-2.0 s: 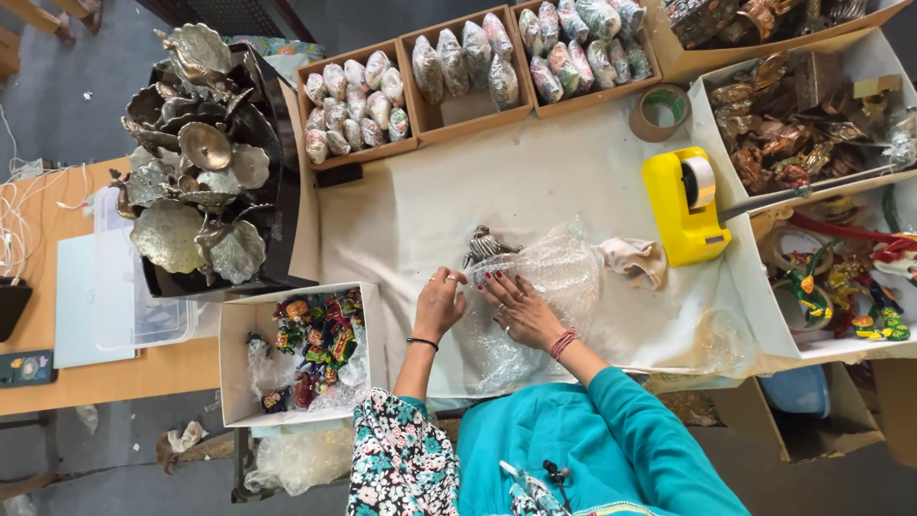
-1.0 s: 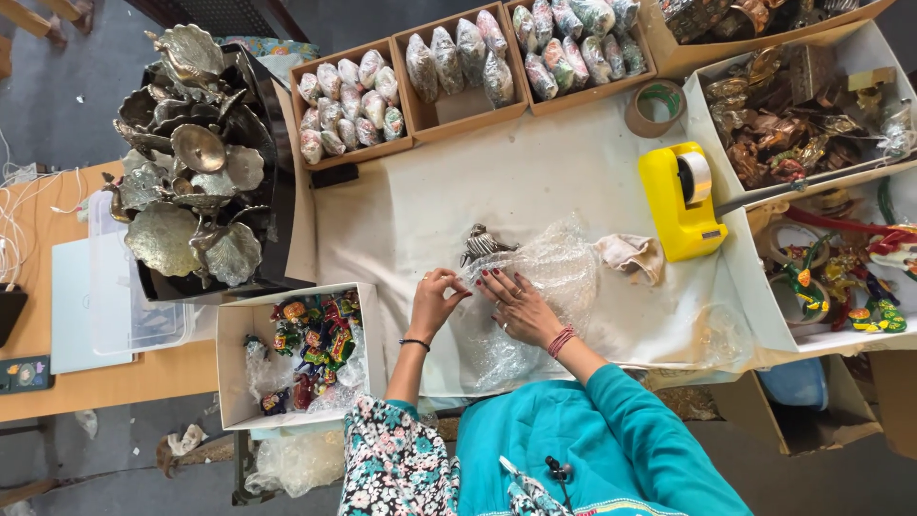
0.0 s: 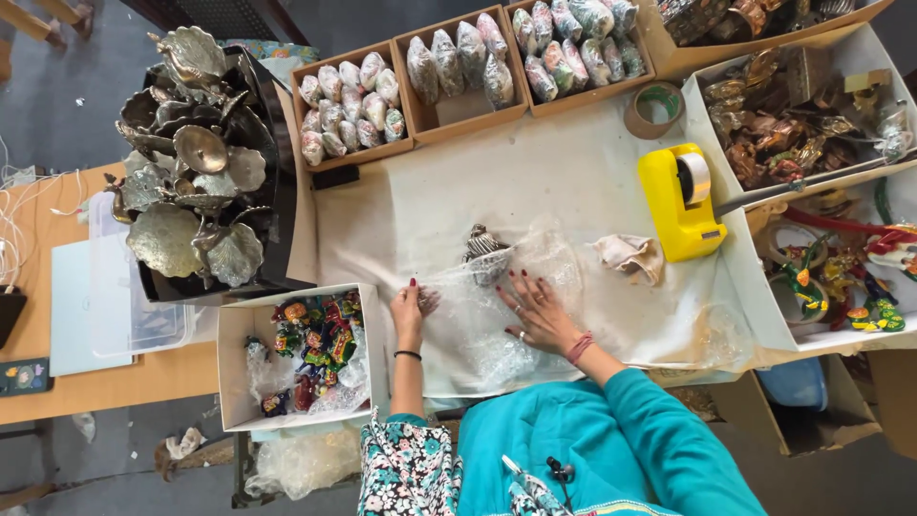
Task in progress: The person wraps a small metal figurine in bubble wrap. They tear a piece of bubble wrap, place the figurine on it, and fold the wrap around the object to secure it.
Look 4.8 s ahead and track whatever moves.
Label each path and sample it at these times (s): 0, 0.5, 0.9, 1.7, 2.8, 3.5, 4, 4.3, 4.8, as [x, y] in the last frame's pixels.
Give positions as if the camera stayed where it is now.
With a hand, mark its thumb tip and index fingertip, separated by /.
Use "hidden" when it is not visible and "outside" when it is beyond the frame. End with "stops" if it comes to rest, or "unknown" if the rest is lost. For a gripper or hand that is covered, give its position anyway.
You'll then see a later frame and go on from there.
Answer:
clear bubble wrap sheet: [509, 304] [513, 306] [516, 309] [523, 303] [488, 258] stops
small striped metal figurine: [486, 249] [486, 249] [486, 249] [486, 249] [508, 252] [496, 270] stops
left hand: [413, 281]/[420, 288] [505, 309]/[459, 290] [482, 298]/[437, 274] [489, 316]/[474, 292] [516, 294]/[469, 238] [466, 301]/[424, 285] [425, 244]/[425, 257] [412, 240]/[413, 249] [410, 243]/[392, 248]
right hand: [506, 329]/[498, 290] [527, 316]/[524, 274] [546, 292]/[554, 255] [529, 247]/[540, 250] [495, 251]/[507, 225] [508, 260]/[527, 234] [510, 300]/[524, 251] stops

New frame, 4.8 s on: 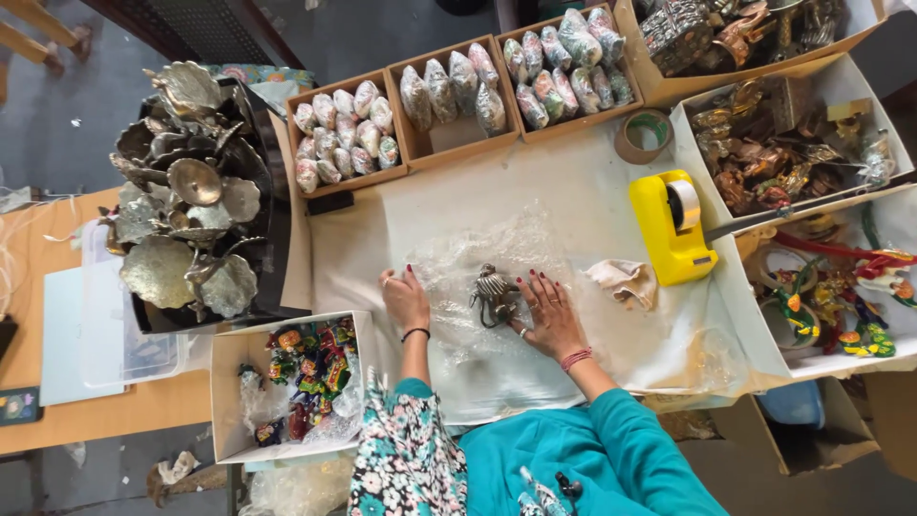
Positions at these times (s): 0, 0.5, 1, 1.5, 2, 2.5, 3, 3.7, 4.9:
clear bubble wrap sheet: [481, 284] [480, 294] [484, 301] [472, 296] [489, 309] [497, 307] [498, 306] [504, 304] [511, 307]
left hand: [407, 267]/[389, 272] [445, 351]/[421, 330] [505, 356]/[469, 328] [532, 330]/[504, 288] [533, 332]/[509, 297] [506, 323]/[499, 309] [448, 310]/[449, 311] [507, 284]/[503, 261] [518, 288]/[498, 263]
right hand: [512, 322]/[520, 278] [525, 326]/[533, 285] [476, 301]/[494, 269] [481, 236]/[480, 234] [507, 302]/[489, 291] [502, 310]/[494, 297] [505, 327]/[496, 309] [519, 334]/[508, 324] [586, 260]/[599, 256]

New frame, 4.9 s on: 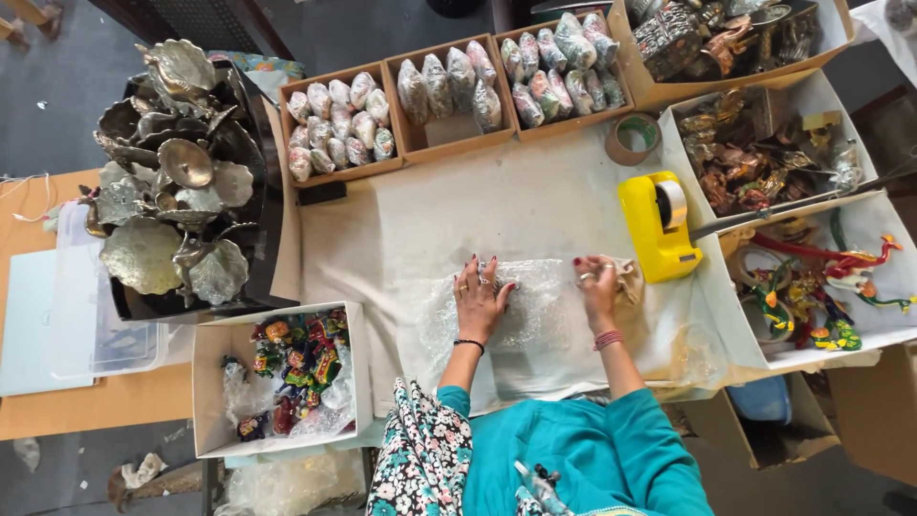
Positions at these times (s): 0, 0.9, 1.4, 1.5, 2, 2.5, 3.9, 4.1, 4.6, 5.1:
clear bubble wrap sheet: [504, 304] [485, 308] [480, 314] [481, 316] [482, 312] [483, 312] [479, 313] [476, 313] stops
right hand: [578, 260]/[590, 256] [528, 321]/[505, 290] [521, 327]/[505, 308] [518, 327]/[507, 310] [533, 299]/[543, 286] [519, 304]/[527, 302] [516, 303]/[529, 295] [508, 313]/[521, 302] [518, 317]/[505, 302] [494, 342]/[503, 297]

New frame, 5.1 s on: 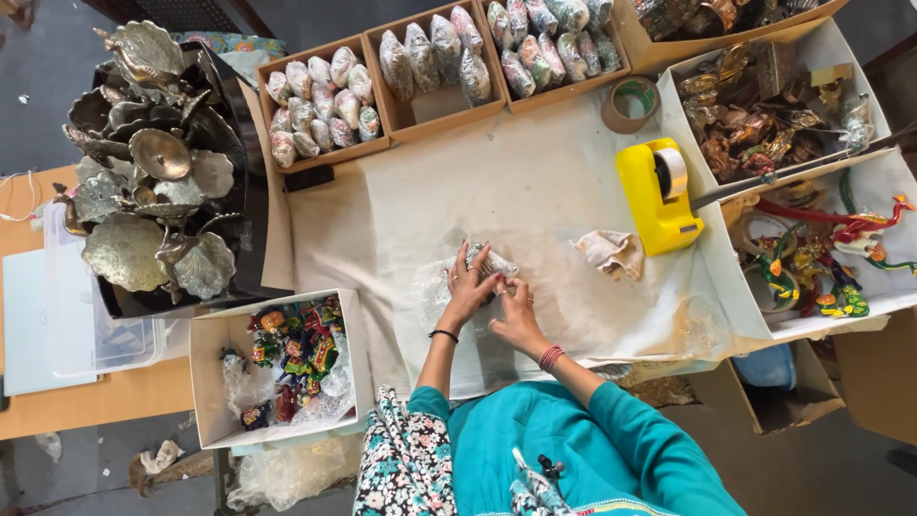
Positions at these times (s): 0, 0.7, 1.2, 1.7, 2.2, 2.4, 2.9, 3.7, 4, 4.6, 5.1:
clear bubble wrap sheet: [470, 287] [472, 289] [467, 289] [465, 290] [474, 278] [460, 286] [457, 277] [454, 283] [444, 287] [444, 276] [442, 266]
left hand: [496, 276]/[489, 247] [496, 277]/[490, 246] [482, 283]/[488, 249] [483, 280]/[463, 235] [472, 283]/[457, 240] [465, 302]/[437, 275] [446, 287]/[449, 294] [429, 295]/[420, 290] [465, 346]/[476, 348] [460, 292]/[478, 309] [451, 271]/[469, 286]
right hand: [492, 322]/[499, 276] [514, 299]/[506, 287] [507, 308]/[488, 288] [489, 280]/[487, 269] [479, 284]/[475, 248] [479, 283]/[489, 251] [473, 286]/[489, 251] [469, 293]/[464, 285] [465, 290]/[464, 284] [466, 286]/[462, 283] [469, 301]/[461, 282]

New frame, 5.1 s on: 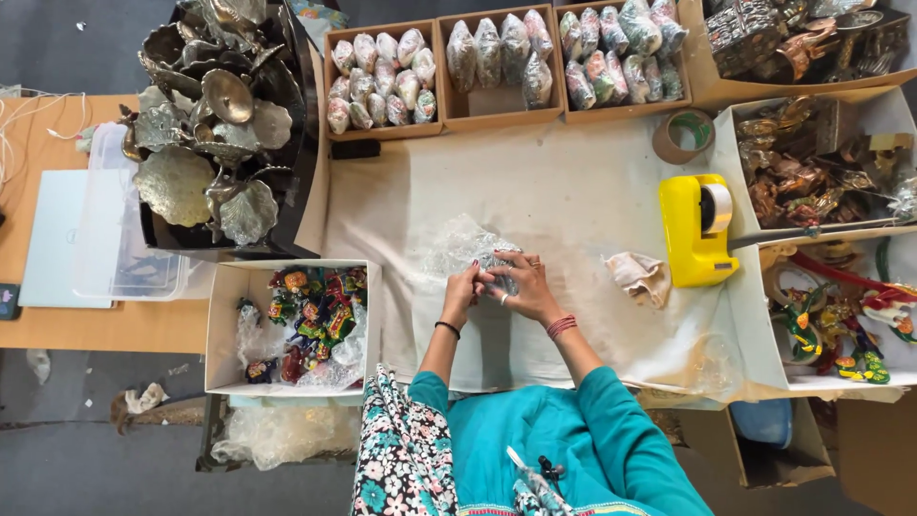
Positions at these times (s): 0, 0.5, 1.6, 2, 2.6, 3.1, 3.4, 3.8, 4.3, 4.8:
clear bubble wrap sheet: [470, 255] [472, 255] [480, 253] [475, 250] [492, 262] [477, 279] [473, 277] [490, 280] [496, 269] [503, 282]
small striped metal figurine: [497, 267] [502, 269] [503, 275] [502, 269] [503, 278] [501, 283] [500, 283] [506, 291] [509, 291] [514, 294]
left hand: [476, 263]/[491, 280] [451, 290]/[464, 299] [486, 267]/[461, 274] [482, 267]/[462, 250] [482, 235]/[478, 227] [482, 298]/[490, 288] [476, 307]/[466, 291] [486, 289]/[482, 295] [504, 281]/[481, 278] [497, 274]/[484, 281]
right hand: [492, 293]/[488, 274] [491, 290]/[493, 278] [497, 282]/[497, 263] [497, 277]/[498, 268] [497, 280]/[498, 261] [499, 279]/[492, 256] [497, 280]/[490, 268] [501, 285]/[501, 273] [511, 291]/[510, 273] [556, 270]/[548, 255]

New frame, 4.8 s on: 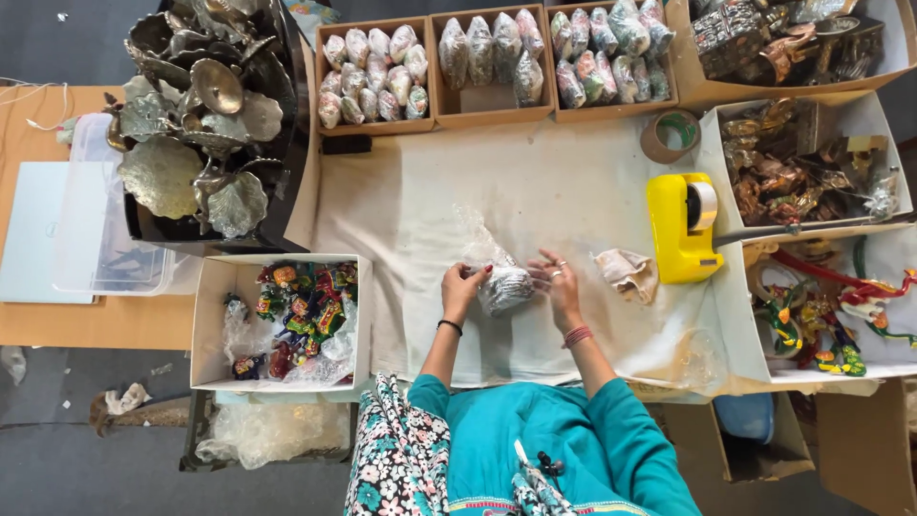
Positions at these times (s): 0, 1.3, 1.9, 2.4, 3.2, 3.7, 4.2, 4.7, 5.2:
left hand: [489, 270]/[476, 277] [484, 268]/[484, 237] [481, 286]/[485, 285] [438, 277]/[440, 258] [488, 270]/[483, 261] [476, 268]/[498, 263] [485, 282]/[482, 252] [477, 275]/[469, 267] [467, 279]/[492, 273]
right hand: [548, 266]/[540, 251] [495, 299]/[499, 274] [499, 297]/[492, 273] [494, 297]/[492, 275] [492, 296]/[506, 264] [496, 296]/[489, 279] stops

